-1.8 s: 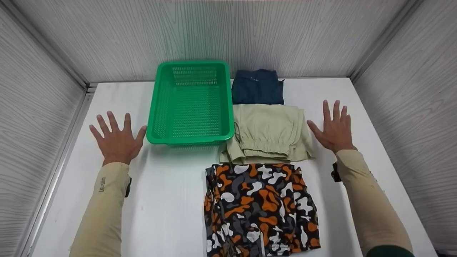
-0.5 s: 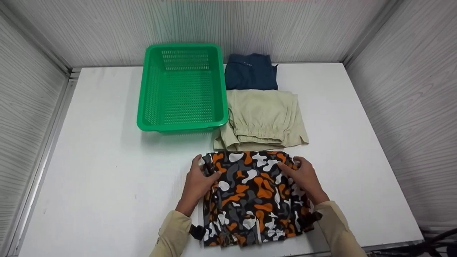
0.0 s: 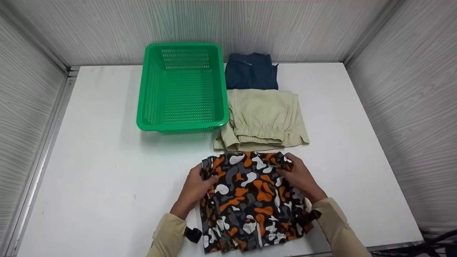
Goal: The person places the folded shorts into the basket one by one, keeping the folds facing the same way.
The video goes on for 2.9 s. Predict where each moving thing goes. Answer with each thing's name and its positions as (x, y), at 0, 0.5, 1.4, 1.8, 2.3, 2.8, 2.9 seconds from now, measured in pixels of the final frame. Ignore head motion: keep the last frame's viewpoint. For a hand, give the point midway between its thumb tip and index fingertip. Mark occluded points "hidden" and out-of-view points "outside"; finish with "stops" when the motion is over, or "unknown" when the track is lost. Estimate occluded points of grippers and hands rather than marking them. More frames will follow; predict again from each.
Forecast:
orange camouflage shorts: (251, 200) (252, 182) (247, 173) (249, 174) (253, 176) (255, 166) (253, 153)
left hand: (214, 167) (211, 175) (220, 150) (218, 154) (220, 157) (221, 146) (216, 134)
right hand: (273, 162) (260, 138) (264, 130) (285, 149) (272, 158) (281, 147) (281, 134)

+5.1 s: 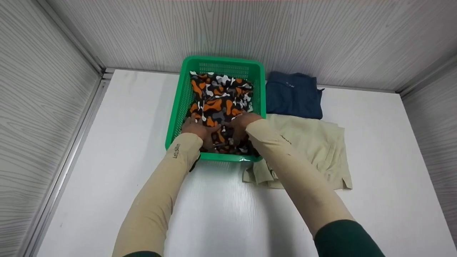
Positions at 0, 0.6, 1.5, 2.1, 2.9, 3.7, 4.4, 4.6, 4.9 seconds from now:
beige shorts: (303, 151) (303, 151) (303, 161) (298, 178) (296, 189) (292, 195) stops
left hand: (208, 122) (237, 122) (266, 188) (285, 167) (263, 175) (257, 175) (257, 177) (257, 177) (260, 176)
right hand: (226, 130) (259, 107) (262, 156) (271, 190) (284, 205) (302, 178) (321, 173) (318, 174) (312, 175)

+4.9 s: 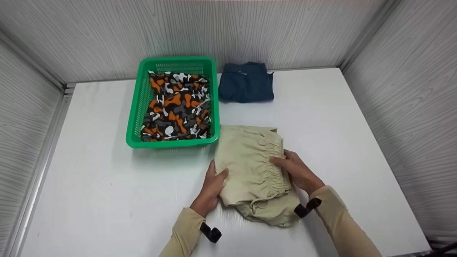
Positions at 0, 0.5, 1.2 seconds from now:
beige shorts: (254, 173) (257, 173) (258, 131)
left hand: (221, 158) (223, 158) (224, 113)
right hand: (266, 150) (270, 147) (278, 109)

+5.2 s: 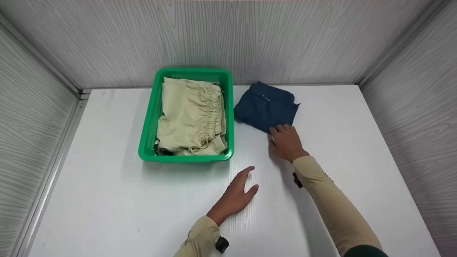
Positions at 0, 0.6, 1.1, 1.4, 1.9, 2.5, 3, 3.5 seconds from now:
dark blue shorts: (266, 107) (271, 141) (269, 166) (267, 183) (263, 190) (263, 187) (264, 189) (271, 178)
left hand: (252, 172) (249, 168) (240, 171) (250, 182) (238, 174) (237, 176) (242, 178) (248, 161)
right hand: (267, 131) (264, 165) (253, 191) (245, 203) (274, 182) (283, 172) (279, 173) (285, 165)

